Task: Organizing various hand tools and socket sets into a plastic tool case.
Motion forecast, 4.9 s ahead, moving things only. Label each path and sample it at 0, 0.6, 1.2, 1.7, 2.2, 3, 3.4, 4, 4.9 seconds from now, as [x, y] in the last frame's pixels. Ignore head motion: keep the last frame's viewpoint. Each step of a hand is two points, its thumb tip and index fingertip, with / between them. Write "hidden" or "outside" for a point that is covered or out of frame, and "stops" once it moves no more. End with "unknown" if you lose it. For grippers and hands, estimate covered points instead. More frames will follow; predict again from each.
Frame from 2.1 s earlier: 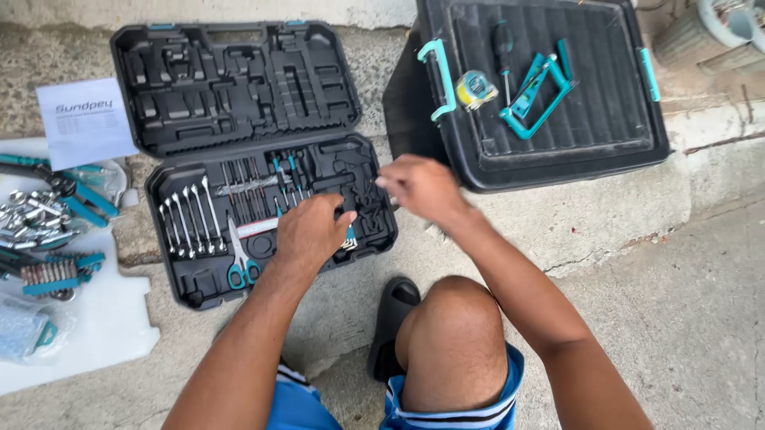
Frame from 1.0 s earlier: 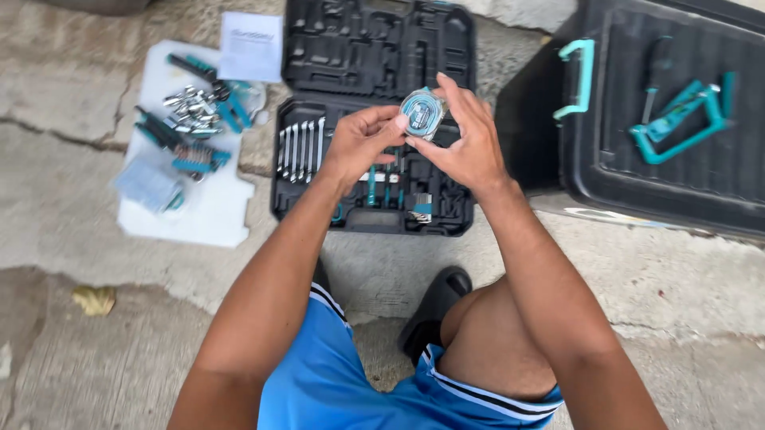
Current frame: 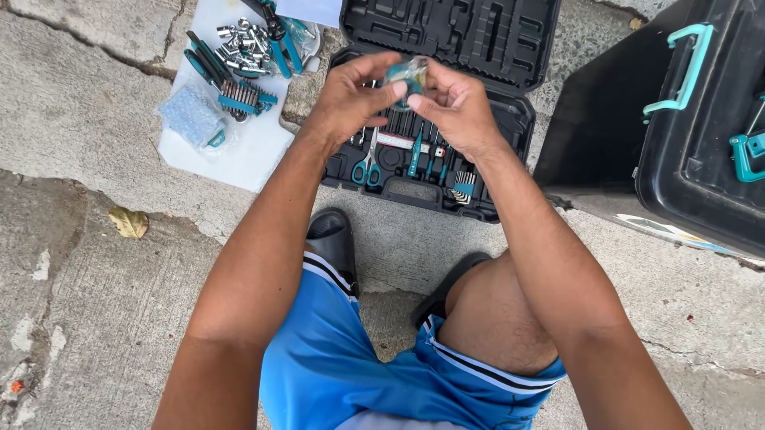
teal and yellow tape measure: [405, 81] [364, 126] [336, 154] [331, 150] [339, 158] [345, 126] [337, 123] [330, 128] [339, 164]
left hand: [399, 87]/[399, 65] [351, 93]/[327, 83] [332, 93]/[311, 81] [331, 96]/[313, 89] [339, 99]/[321, 94] [342, 128]/[342, 119] [327, 103]/[358, 116] [330, 107]/[356, 130] [337, 153]/[331, 148]
right hand: [410, 98]/[409, 65] [374, 129]/[371, 114] [346, 155]/[347, 144] [334, 151]/[335, 135] [345, 150]/[342, 143] [358, 119]/[351, 110] [336, 147]/[354, 90] [326, 160]/[348, 98] [349, 163]/[351, 155]

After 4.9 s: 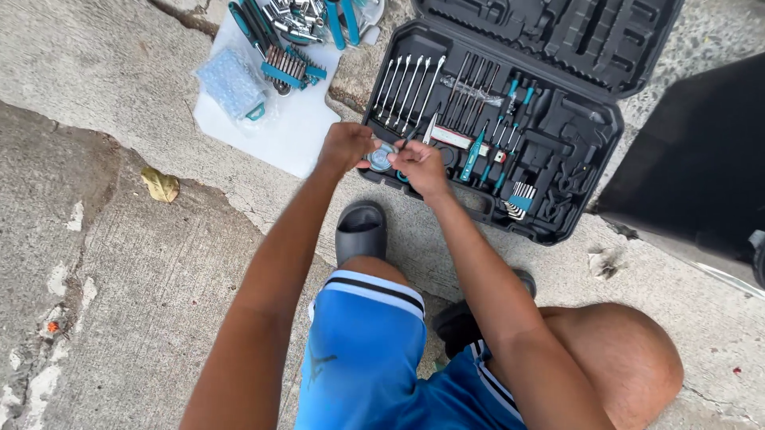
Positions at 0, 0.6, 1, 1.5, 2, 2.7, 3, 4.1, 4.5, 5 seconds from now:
teal and yellow tape measure: [380, 156] [374, 157] [375, 160] [371, 160] [386, 158] [371, 166] [373, 167] [391, 134] [381, 144] [381, 162]
left hand: [379, 142]/[372, 135] [367, 153]/[349, 140] [370, 153]/[355, 146] [356, 142]/[353, 142] [355, 143]/[348, 136] [351, 164]/[351, 154] [353, 162]/[354, 158] [374, 136]/[374, 129] [367, 135]/[366, 128] [347, 150]/[353, 162]
right hand: [390, 155]/[393, 146] [391, 149]/[393, 156] [375, 157]/[380, 142] [375, 161]/[375, 143] [391, 156]/[388, 143] [372, 167]/[373, 145] [374, 160]/[368, 146] [398, 135]/[394, 127] [392, 140]/[391, 123] [390, 161]/[391, 151]

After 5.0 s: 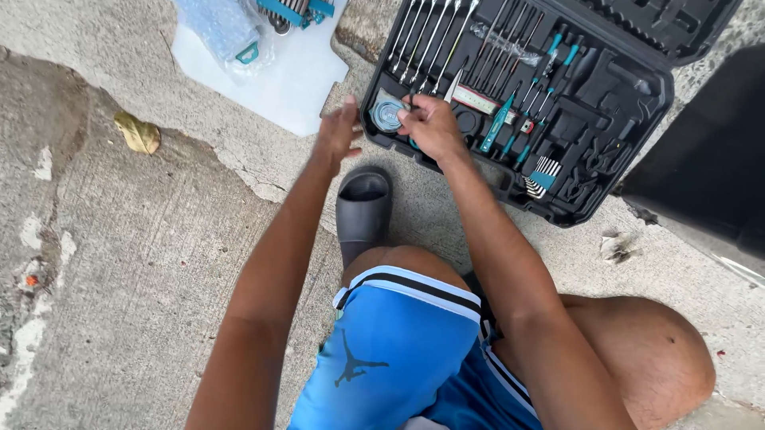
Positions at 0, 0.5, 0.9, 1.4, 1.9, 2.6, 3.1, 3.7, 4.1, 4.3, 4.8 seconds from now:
teal and yellow tape measure: [387, 113] [378, 120] [382, 119] [382, 120] [421, 88] [397, 111] [402, 96] [391, 110] [394, 108] [383, 115] [380, 120]
left hand: [350, 96]/[355, 111] [378, 120]/[376, 133] [373, 111]/[356, 101] [370, 107]/[355, 104] [339, 91]/[339, 94] [354, 106]/[353, 104] [357, 108]/[356, 104] [357, 105]/[356, 101] [355, 107]/[354, 104] [355, 106]/[354, 104] [357, 110]/[350, 97]
right hand: [398, 113]/[400, 101] [388, 123]/[402, 120] [393, 110]/[392, 98] [379, 136]/[385, 103] [429, 93]/[432, 76] [408, 112]/[403, 96] [414, 99]/[409, 80] [402, 107]/[396, 91] [404, 105]/[388, 91] [385, 113]/[370, 93] [387, 120]/[381, 87]

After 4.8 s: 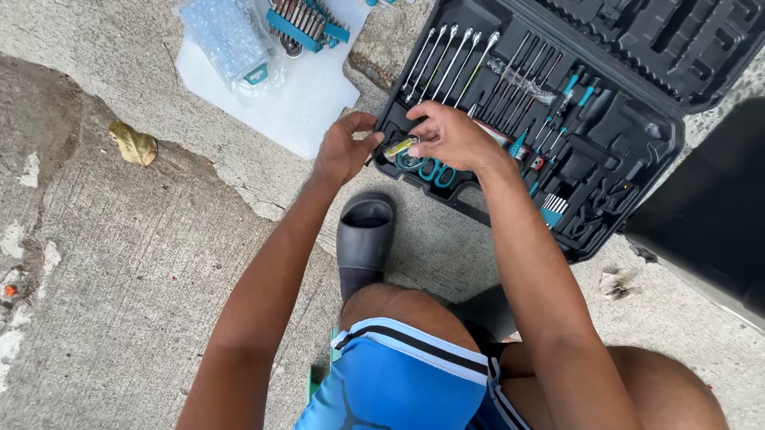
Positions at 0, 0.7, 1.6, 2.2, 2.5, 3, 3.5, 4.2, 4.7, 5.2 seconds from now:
teal and yellow tape measure: [403, 150] [398, 147] [415, 145] [420, 143] [451, 124] [420, 139] [405, 157] [409, 140] [412, 135] [407, 139]
left hand: [379, 137]/[373, 123] [379, 140]/[376, 132] [397, 130]/[397, 125] [404, 136]/[405, 119] [433, 118]/[428, 120] [413, 119]/[413, 129] [384, 155]/[384, 144] [394, 130]/[366, 103] [399, 135]/[393, 122] [402, 130]/[384, 129]
right hand: [411, 154]/[408, 118] [412, 127]/[409, 122] [415, 150]/[421, 130] [414, 145]/[427, 129] [453, 117]/[455, 100] [435, 133]/[429, 121] [405, 160]/[410, 138] [409, 134]/[429, 114] [407, 146]/[422, 116] [410, 137]/[422, 121]

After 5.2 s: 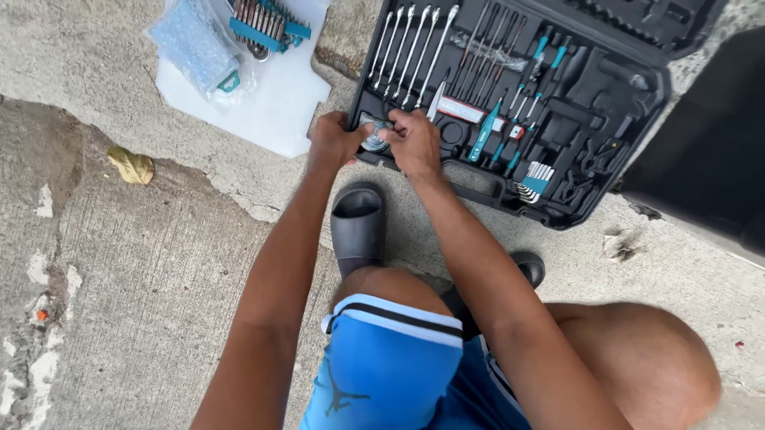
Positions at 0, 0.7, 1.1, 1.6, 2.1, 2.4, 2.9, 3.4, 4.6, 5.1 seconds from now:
teal and yellow tape measure: [374, 135] [364, 133] [354, 125] [341, 114] [328, 103] stops
small teal hacksaw: hidden hidden hidden hidden outside outside outside outside [609, 107] [589, 103]
left hand: [372, 127]/[356, 129] [483, 68]/[462, 28] [500, 131]/[480, 80] [460, 98]/[435, 75] [522, 149]/[492, 148] [549, 178]/[532, 148] [561, 186]/[554, 147] [652, 99]/[642, 78] [546, 136]/[541, 107] [540, 154]/[554, 109]
right hand: [382, 132]/[392, 114] [389, 146]/[376, 125] [400, 149]/[398, 119] [398, 145]/[414, 109] [574, 108]/[587, 89] outside outside outside [613, 135]/[617, 128] [587, 137]/[592, 128]

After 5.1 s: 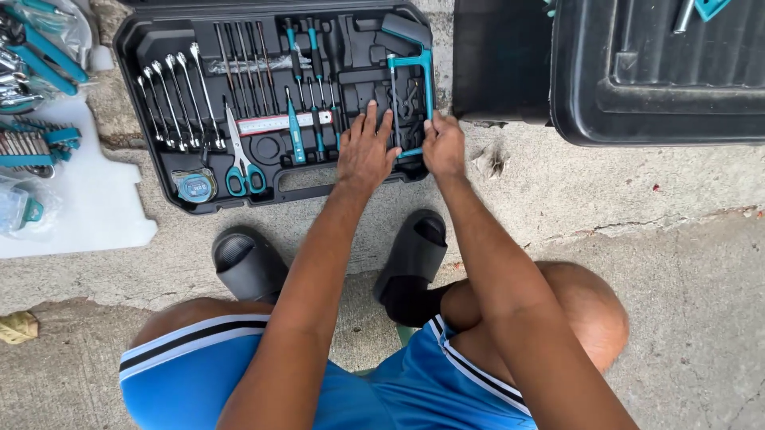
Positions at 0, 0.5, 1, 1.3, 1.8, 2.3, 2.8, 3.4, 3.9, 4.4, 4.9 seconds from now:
small teal hacksaw: [411, 93] [405, 98] [406, 96] [406, 95] [406, 102] [409, 98] [406, 96] [404, 82] [415, 115] stops
black-handled screwdriver: [685, 16] [685, 16] [685, 16] [685, 16] [685, 16] [685, 16] [685, 16] [685, 16] [685, 16] outside outside
left hand: [398, 151]/[387, 109] [397, 152]/[390, 112] [401, 153]/[389, 112] [398, 154]/[388, 114] [397, 165]/[389, 115] [395, 160]/[394, 112] [395, 163]/[392, 112] [400, 165]/[391, 112] [403, 150]/[395, 96] [319, 88]/[279, 23] [220, 46]/[193, 3]
right hand: [430, 120]/[433, 110] [422, 127]/[432, 112] [422, 123]/[429, 121] [419, 113]/[429, 120] [424, 114]/[429, 122] [425, 120]/[423, 124] [422, 119]/[423, 125] [393, 117]/[399, 92] outside outside outside

